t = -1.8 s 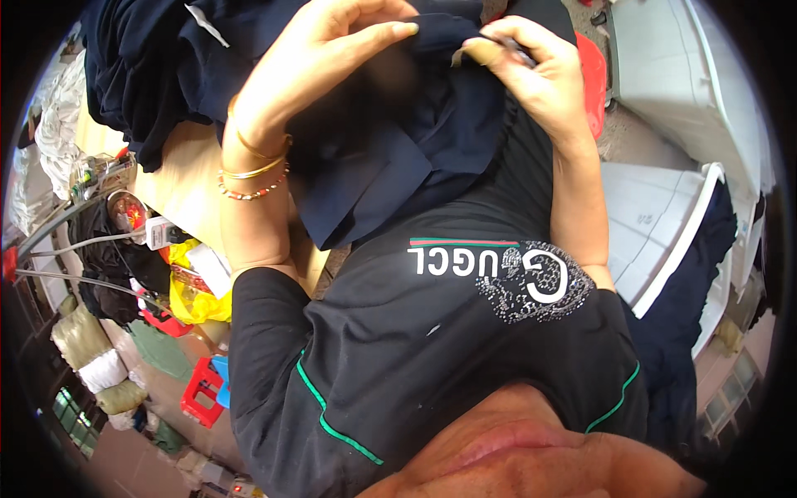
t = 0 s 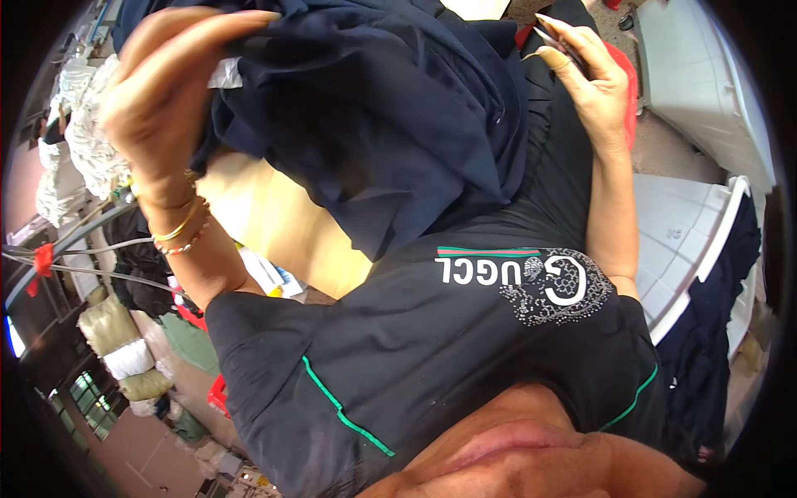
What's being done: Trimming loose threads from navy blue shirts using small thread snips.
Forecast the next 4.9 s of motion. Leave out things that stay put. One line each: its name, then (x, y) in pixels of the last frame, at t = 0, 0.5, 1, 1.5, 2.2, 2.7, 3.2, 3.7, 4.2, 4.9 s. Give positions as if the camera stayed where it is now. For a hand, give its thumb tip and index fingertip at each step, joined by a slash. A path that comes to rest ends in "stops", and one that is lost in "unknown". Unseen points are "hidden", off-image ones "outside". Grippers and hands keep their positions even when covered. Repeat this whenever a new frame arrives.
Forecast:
small metal thread snips: (563, 47) (564, 58) (504, 97) (556, 89) (570, 151) (552, 139) (480, 219) (465, 160) (433, 161) (494, 150)
navy blue shirt: (361, 112) (265, 53) (190, 19) (190, 19) (190, 19) (190, 19) hidden hidden hidden hidden
navy blue shirt: hidden (421, 127) (421, 127) (386, 92) (420, 122) (410, 111) (366, 132) (343, 159) (345, 154) (383, 136)
right hand: (539, 54)/(541, 19) (544, 62)/(547, 37) (477, 108)/(478, 73) (520, 86)/(515, 76) (522, 150)/(531, 134) (512, 146)/(516, 134) (471, 217)/(446, 215) (448, 179)/(439, 147) (412, 181)/(409, 161) (497, 139)/(492, 130)

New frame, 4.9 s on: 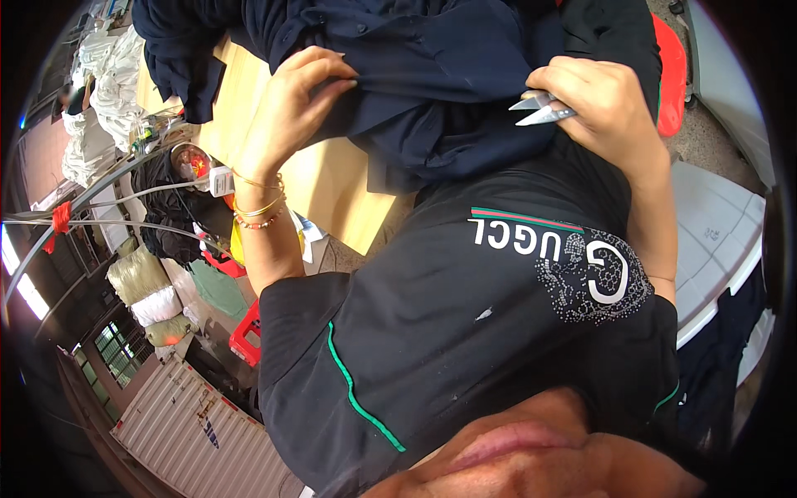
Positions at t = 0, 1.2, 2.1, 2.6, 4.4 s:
small metal thread snips: (545, 108) (454, 28) (436, 17) (408, 13) (579, 43)
navy blue shirt: (423, 81) (437, 94) (414, 93) (399, 87) outside
left hand: (346, 78)/(344, 69) (406, 39)/(416, 33) (368, 27)/(379, 15) (365, 6)/(378, 8) unknown
right hand: (549, 97)/(544, 85) (464, 39)/(450, 10) (433, 28)/outside (416, 23)/outside (564, 44)/(567, 24)

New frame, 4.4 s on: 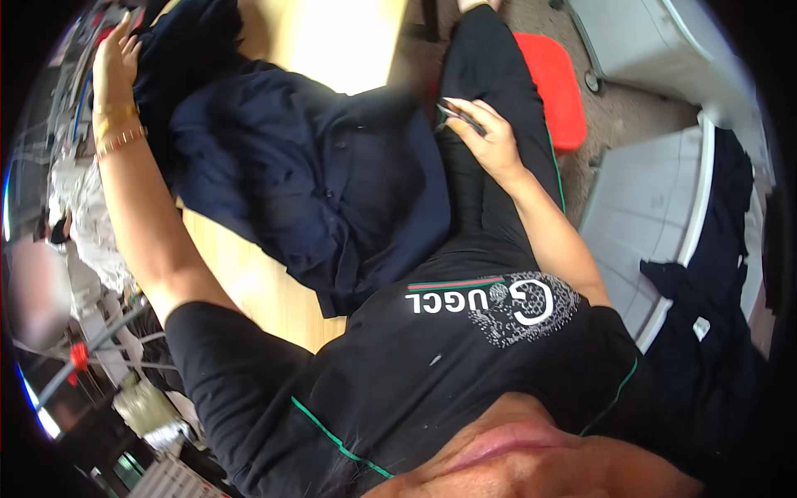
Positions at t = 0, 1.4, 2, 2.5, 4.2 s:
small metal thread snips: (463, 117) (482, 92) (368, 127) (368, 141) (454, 138)
navy blue shirt: (187, 50) (167, 149) hidden hidden hidden
navy blue shirt: (336, 181) (382, 189) (372, 201) (381, 216) (299, 160)
left hand: (130, 15)/(121, 32) (324, 149)/(334, 132) (332, 141)/(340, 126) (329, 134)/(341, 125) (282, 54)/(294, 35)
right hand: (450, 124)/(449, 104) (457, 102)/(461, 98) (366, 136)/(348, 106) (373, 153)/(348, 115) (433, 150)/(427, 118)

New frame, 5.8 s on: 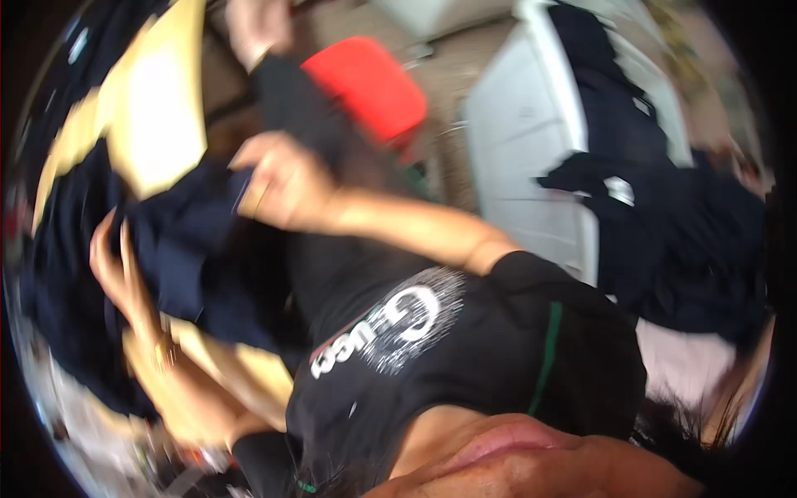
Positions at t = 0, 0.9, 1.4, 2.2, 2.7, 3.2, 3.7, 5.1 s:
small metal thread snips: (247, 194) (203, 232) (243, 154) (182, 229) (172, 247) (185, 228) hidden (169, 237)
navy blue shirt: (212, 255) (212, 263) (206, 252) (212, 292) (221, 291) (188, 323) (199, 309) (204, 307)
left hand: (119, 231)/(106, 218) (143, 282)/(145, 267) (162, 240)/(164, 227) (176, 239)/(181, 223) (188, 233)/(196, 224) (174, 269)/(170, 254) (168, 250)/(169, 249) (135, 245)/(140, 231)
right hand: (246, 199)/(245, 173) (202, 256)/(185, 236) (235, 185)/(233, 170) (188, 235)/(161, 221) (182, 245)/(159, 237) (186, 240)/(166, 220) (170, 181)/(162, 172) (173, 244)/(147, 232)

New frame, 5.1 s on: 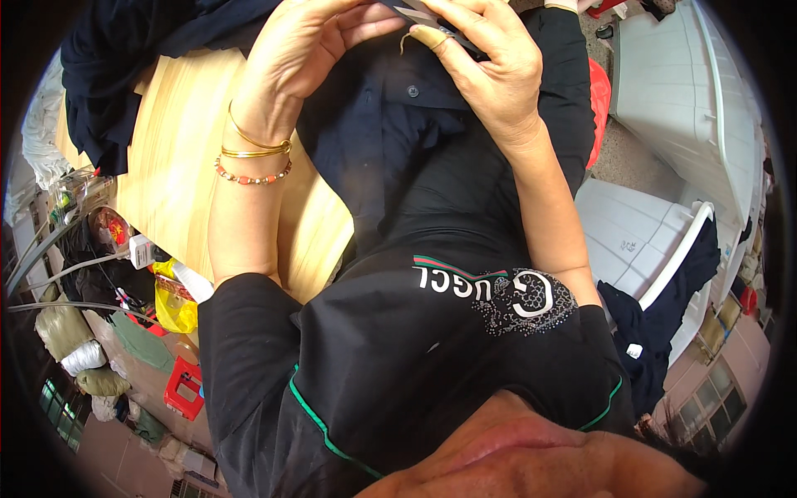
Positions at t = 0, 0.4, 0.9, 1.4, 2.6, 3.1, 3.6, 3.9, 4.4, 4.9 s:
small metal thread snips: (436, 24) (439, 22) (441, 22) (439, 23) (565, 98) (557, 98) (571, 105) (566, 106) (551, 120) (494, 110)
navy blue shirt: (380, 118) (381, 119) (382, 120) (380, 118) (369, 77) (360, 57) outside hidden hidden hidden
navy blue shirt: hidden hidden hidden hidden hidden hidden (396, 63) (396, 63) (396, 63) (417, 105)
left hand: outside outside outside outside (312, 4)/outside outside unknown
right hand: (422, 30)/outside (423, 26)/outside (425, 28)/outside (425, 29)/outside (545, 86)/(563, 73) (543, 93)/(557, 82) (553, 96)/(568, 84) (552, 100)/(564, 86) (530, 114)/(546, 95) (476, 117)/(485, 82)

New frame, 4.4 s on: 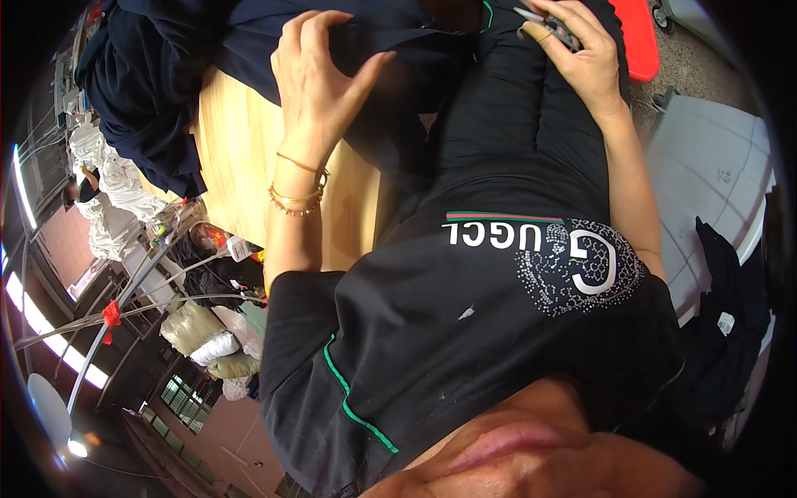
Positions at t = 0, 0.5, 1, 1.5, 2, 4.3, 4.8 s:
small metal thread snips: (553, 26) (458, 42) (438, 40) (384, 49) hidden (557, 5) (560, 19)
navy blue shirt: (380, 68) (382, 73) (381, 86) (370, 102) (369, 103) outside outside
pile of navy blue shirts: (143, 87) (143, 87) (143, 87) (143, 87) (143, 87) (143, 87) (146, 52)
left hand: (387, 56)/(351, 18) (394, 51)/(376, 30) (375, 44)/(371, 36) (353, 46)/(347, 42) (352, 45)/(347, 41) unknown
right hand: (527, 28)/(530, 0) (446, 57)/(430, 21) (427, 53)/(410, 22) (384, 51)/(368, 25) (397, 40)/(389, 25) (527, 7)/outside (540, 22)/outside

